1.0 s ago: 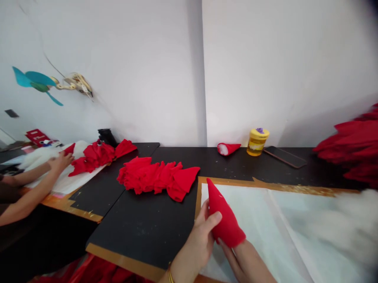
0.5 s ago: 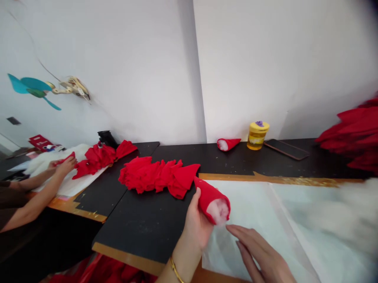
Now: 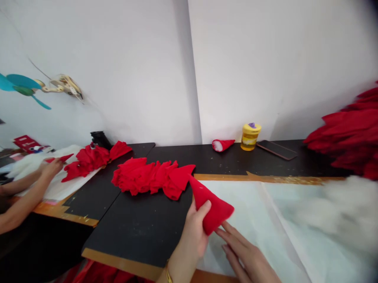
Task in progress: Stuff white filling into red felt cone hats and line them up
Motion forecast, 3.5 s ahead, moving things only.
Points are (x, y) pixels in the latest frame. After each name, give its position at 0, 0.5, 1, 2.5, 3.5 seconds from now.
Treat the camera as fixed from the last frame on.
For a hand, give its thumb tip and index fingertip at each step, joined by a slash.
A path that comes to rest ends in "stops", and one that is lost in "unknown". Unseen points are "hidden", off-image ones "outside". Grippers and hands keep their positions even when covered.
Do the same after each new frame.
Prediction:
red felt cone hat: (211, 206) (215, 206) (213, 209) (207, 205) (211, 216)
left hand: (209, 199)/(204, 189) (207, 197)/(216, 195) (206, 198)/(209, 195) (200, 198)/(213, 200) (210, 225)/(208, 202)
right hand: (227, 245)/(213, 229) (227, 217)/(221, 219) (226, 217)/(227, 225) (227, 238)/(209, 223) (244, 247)/(230, 236)

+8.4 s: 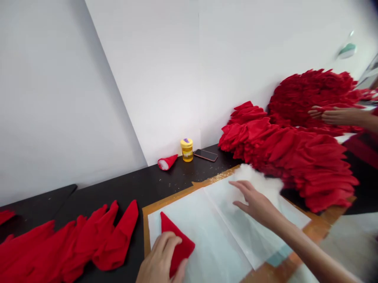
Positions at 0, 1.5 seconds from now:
left hand: (181, 259)/(184, 246) (200, 268)/(199, 245)
right hand: (238, 202)/(231, 193) (229, 246)/(217, 244)

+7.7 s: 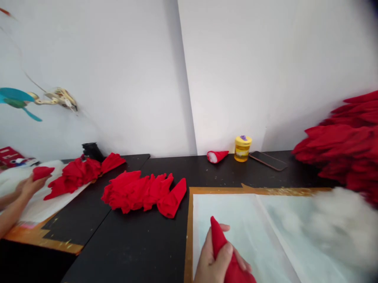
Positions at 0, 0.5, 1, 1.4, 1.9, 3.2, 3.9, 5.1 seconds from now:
red felt cone hat: (229, 256) (202, 225) (196, 215) stops
large mass of white filling: (343, 228) (343, 228) (365, 228) (358, 243) (313, 244) (265, 242) (268, 234) (263, 238)
left hand: (230, 239)/(229, 229) (200, 200)/(198, 198) (255, 230)/(256, 212) (315, 268)/(313, 228) (302, 253)/(314, 264) (239, 228)/(231, 215) (237, 220)/(237, 222) (241, 220)/(238, 221)

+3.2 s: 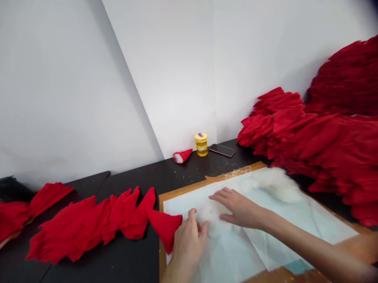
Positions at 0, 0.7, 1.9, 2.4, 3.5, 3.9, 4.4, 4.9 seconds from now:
large mass of white filling: (224, 224) (224, 217) (222, 222) (222, 223) (216, 223) (221, 228) (228, 236) (227, 239)
left hand: (203, 222)/(197, 212) (200, 215)/(201, 217) (204, 213)/(202, 215) (219, 215)/(216, 215) (204, 221)/(200, 209) (212, 226)/(209, 219) (214, 221)/(212, 222) (210, 218)/(207, 213)
right hand: (222, 216)/(212, 203) (229, 204)/(227, 203) (229, 213)/(222, 214) (218, 208)/(217, 213) (225, 205)/(224, 207) (213, 216)/(216, 224) (218, 211)/(215, 216) (216, 218)/(211, 214)

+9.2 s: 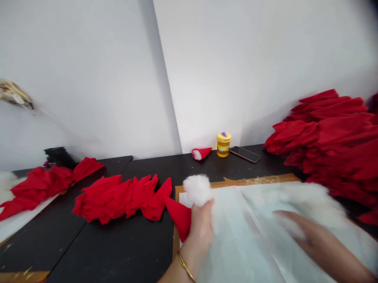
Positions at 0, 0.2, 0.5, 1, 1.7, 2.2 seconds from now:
tuft of white filling: (198, 190) (204, 190) (230, 209) (226, 216) (207, 214) (213, 218)
left hand: (215, 197)/(207, 193) (222, 196)/(218, 197) (241, 221)/(233, 226) (220, 251)/(230, 234) (192, 225)/(196, 213) (184, 214)/(189, 212)
right hand: (289, 228)/(271, 213) (272, 225)/(267, 199) (243, 239)/(241, 244) (238, 228)/(234, 219) (210, 223)/(206, 210) (230, 229)/(215, 222)

